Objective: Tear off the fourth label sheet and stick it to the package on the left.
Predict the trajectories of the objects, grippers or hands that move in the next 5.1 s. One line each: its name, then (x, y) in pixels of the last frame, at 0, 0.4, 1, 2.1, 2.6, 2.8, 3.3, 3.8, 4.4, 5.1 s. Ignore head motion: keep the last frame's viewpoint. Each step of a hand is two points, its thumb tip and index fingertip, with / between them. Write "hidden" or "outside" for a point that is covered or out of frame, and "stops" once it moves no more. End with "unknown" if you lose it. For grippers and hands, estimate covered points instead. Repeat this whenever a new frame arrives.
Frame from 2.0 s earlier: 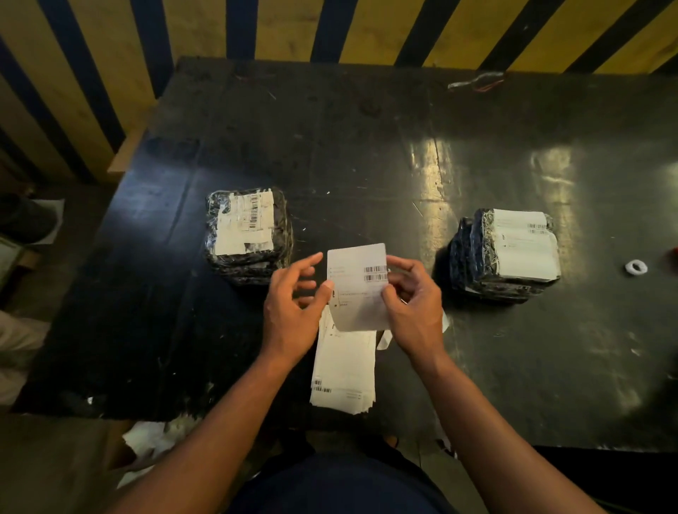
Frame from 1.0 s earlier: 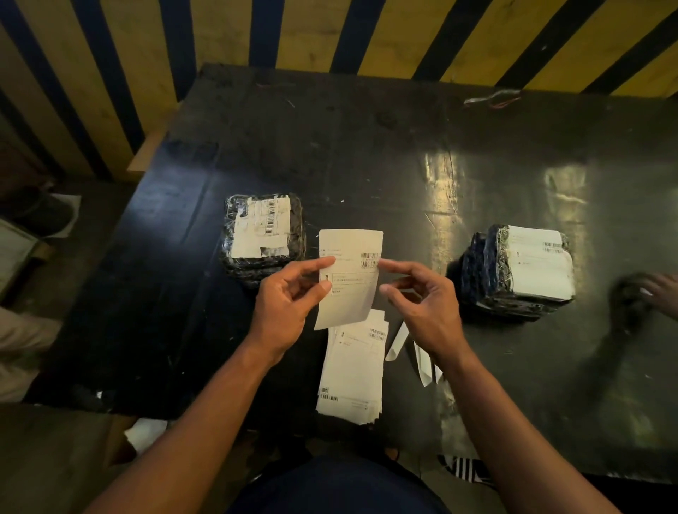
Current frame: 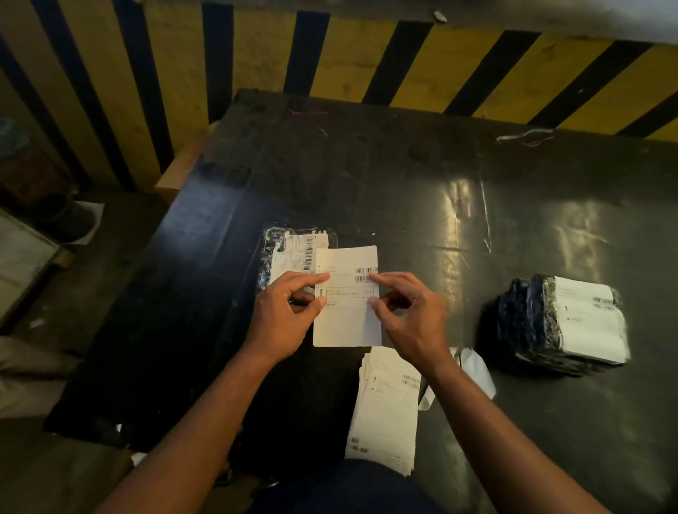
white barcode shipping label: (346, 297) (298, 258) (292, 251) stops
left hand: (321, 299)/(325, 272) (282, 269)/(284, 245) (279, 268)/(281, 244) (285, 278)/(285, 251) (284, 279)/(287, 252) (284, 280)/(285, 253) (283, 278)/(286, 252) (284, 279)/(287, 251) (292, 291)/(294, 264) (299, 306)/(298, 268)
right hand: (369, 300)/(373, 279) (323, 267)/(326, 248) (314, 264)/(318, 247) (298, 258)/(296, 231) (306, 257)/(311, 232) (306, 268)/(302, 248) (303, 289)/(296, 268) (305, 319)/(299, 282) (318, 297)/(312, 269) (318, 297)/(312, 271)

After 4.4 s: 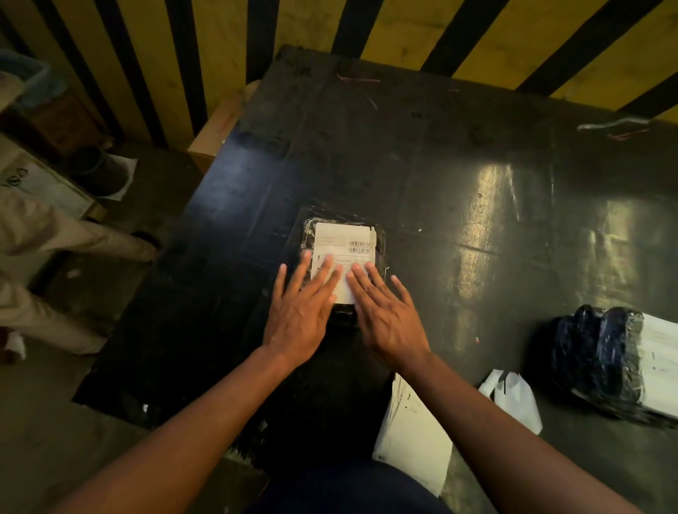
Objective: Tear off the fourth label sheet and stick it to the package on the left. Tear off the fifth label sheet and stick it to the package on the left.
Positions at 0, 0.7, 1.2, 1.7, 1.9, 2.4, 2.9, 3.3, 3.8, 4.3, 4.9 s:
white barcode shipping label: (343, 262) (343, 262) (343, 262) (343, 262) (343, 262) (343, 262) (344, 256) (352, 222) (516, 328) (600, 357) (601, 356)
black plastic-wrapped package: (343, 266) (343, 266) (343, 266) (343, 266) (343, 266) (343, 266) (343, 260) (351, 227) (505, 324) (604, 359) (632, 366)
left hand: (330, 296)/(336, 266) (337, 314)/(339, 271) (336, 294)/(338, 255) (326, 281)/(330, 242) (355, 265)/(356, 230) (326, 282)/(314, 232) (328, 272)/(313, 227) (335, 238)/(317, 189) (437, 322)/(427, 256) (496, 347)/(490, 291) (476, 345)/(470, 302)
right hand: (358, 306)/(354, 273) (360, 307)/(354, 275) (360, 304)/(355, 275) (359, 304)/(356, 274) (361, 305)/(355, 273) (360, 297)/(364, 271) (359, 271)/(367, 235) (371, 242)/(375, 210) (479, 323)/(494, 285) (532, 351)/(537, 319) (521, 355)/(531, 323)

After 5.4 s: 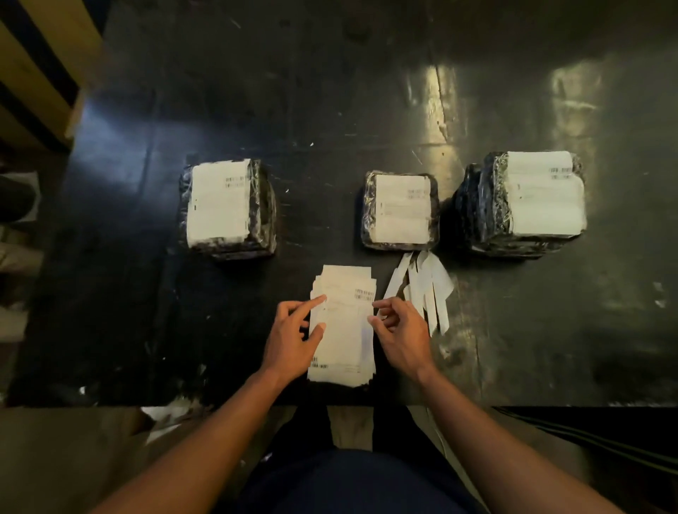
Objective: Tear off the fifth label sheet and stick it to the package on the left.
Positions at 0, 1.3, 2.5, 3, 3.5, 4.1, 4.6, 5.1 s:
white barcode shipping label: (347, 316) (370, 298) (316, 239) (331, 225) (389, 281) (367, 256) (344, 202) (313, 237)
white label backing paper: hidden hidden hidden hidden hidden hidden (383, 209) (401, 240)
left hand: (321, 325)/(320, 296) (344, 294)/(333, 256) (302, 256)/(304, 205) (309, 230)/(293, 181) (356, 230)/(352, 195) (326, 218)/(331, 185) (329, 218)/(303, 175) (270, 238)/(255, 206)
right hand: (369, 316)/(375, 306) (388, 307)/(392, 275) (391, 194)/(389, 174) (386, 199)/(391, 184) (370, 217)/(382, 196) (354, 223)/(351, 210) (364, 223)/(382, 184) (433, 236)/(452, 205)

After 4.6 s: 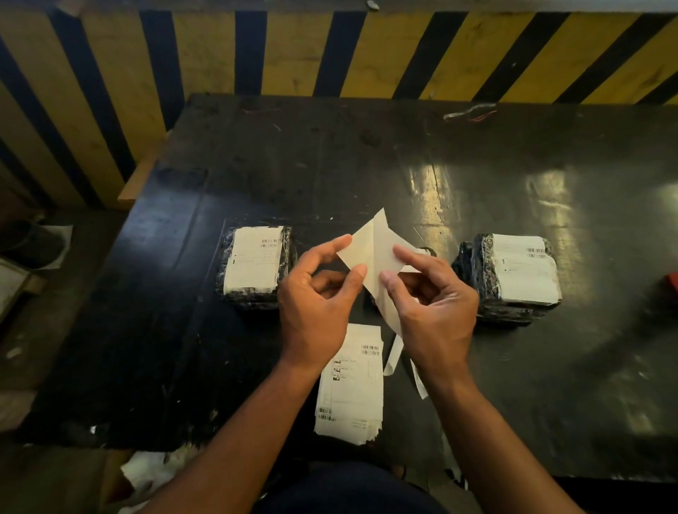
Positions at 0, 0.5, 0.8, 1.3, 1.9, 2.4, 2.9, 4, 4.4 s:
white barcode shipping label: (369, 260) (338, 288) (318, 298) (339, 327) (359, 334) (355, 326) (358, 329) (298, 291) (271, 286)
white label backing paper: (400, 265) (410, 294) (465, 291) (426, 346) stops
left hand: (361, 268)/(344, 238) (308, 284)/(299, 260) (284, 295)/(275, 271) (328, 331)/(320, 301) (347, 327)/(340, 294) (351, 309)/(332, 284) (334, 330)/(332, 305) (274, 300)/(276, 275) (250, 298)/(250, 271)
right hand: (386, 274)/(400, 248) (436, 291)/(450, 269) (484, 297)/(501, 276) (431, 347)/(432, 333) (362, 349)/(366, 329) (360, 341)/(368, 321) (385, 317)/(387, 312) (329, 294)/(327, 278) (294, 290)/(297, 274)

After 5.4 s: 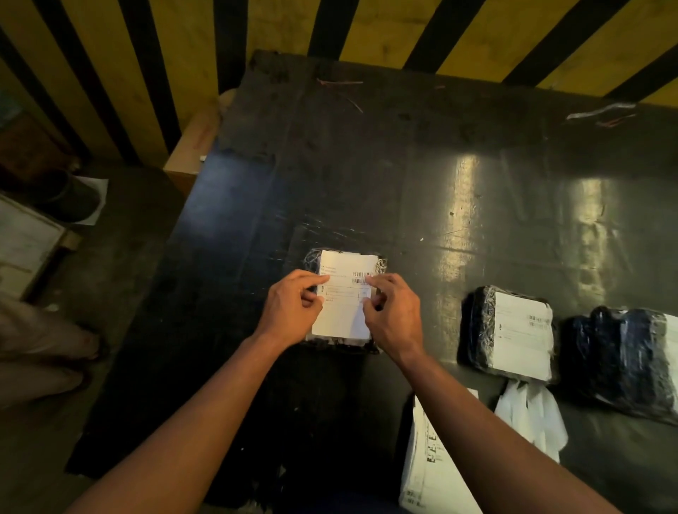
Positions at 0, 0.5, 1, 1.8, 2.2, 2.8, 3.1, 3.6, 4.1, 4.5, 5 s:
left hand: (318, 300)/(323, 274) (318, 299)/(325, 273) (318, 301)/(321, 272) (329, 317)/(332, 277) (329, 319)/(332, 279) (327, 319)/(331, 280) (327, 320)/(332, 280) (332, 371)/(330, 322) (343, 352)/(346, 306) (335, 326)/(338, 287) (346, 300)/(344, 261)
right hand: (365, 299)/(370, 277) (364, 298)/(368, 276) (360, 304)/(374, 282) (351, 291)/(367, 254) (361, 309)/(362, 279) (373, 347)/(369, 318) (360, 373)/(357, 331) (364, 354)/(359, 311) stops

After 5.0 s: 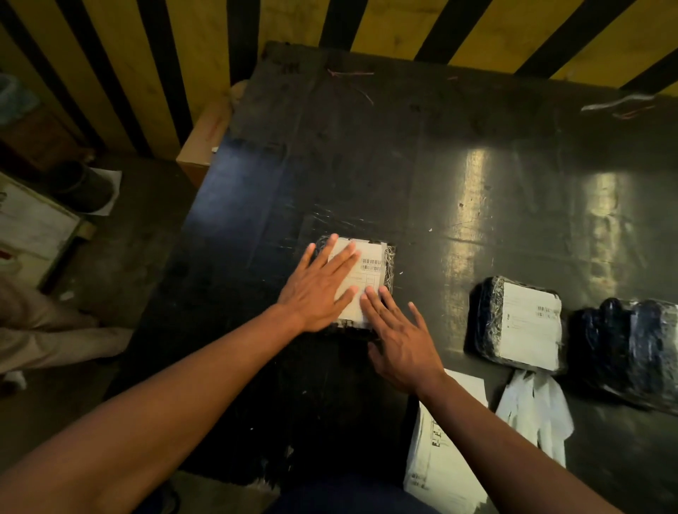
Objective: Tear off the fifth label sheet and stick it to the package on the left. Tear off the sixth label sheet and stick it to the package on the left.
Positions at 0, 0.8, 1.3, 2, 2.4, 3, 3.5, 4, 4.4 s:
white barcode shipping label: (355, 281) (353, 283) (361, 260) (503, 283) (556, 316) (557, 322) stops
black plastic-wrapped package: (354, 282) (353, 284) (361, 268) (499, 288) (549, 320) (554, 326) stops
white barcode shipping label: (450, 432) (450, 432) (450, 432) (450, 432) (450, 432) (450, 432) (454, 428) (474, 428) (504, 446)
left hand: (355, 286)/(353, 248) (339, 308)/(328, 257) (352, 261)/(337, 231) (472, 316)/(471, 254) (524, 351)/(523, 289) (447, 406)/(446, 362) (429, 449)/(431, 408) (425, 452)/(432, 408) (477, 442)/(470, 398)
right hand: (370, 341)/(366, 293) (369, 309)/(378, 270) (372, 266)/(382, 250) (516, 315)/(530, 279) (569, 351)/(578, 313) (521, 428)/(526, 414) (480, 450)/(493, 447) (508, 449)/(511, 443) (556, 480)/(559, 449)

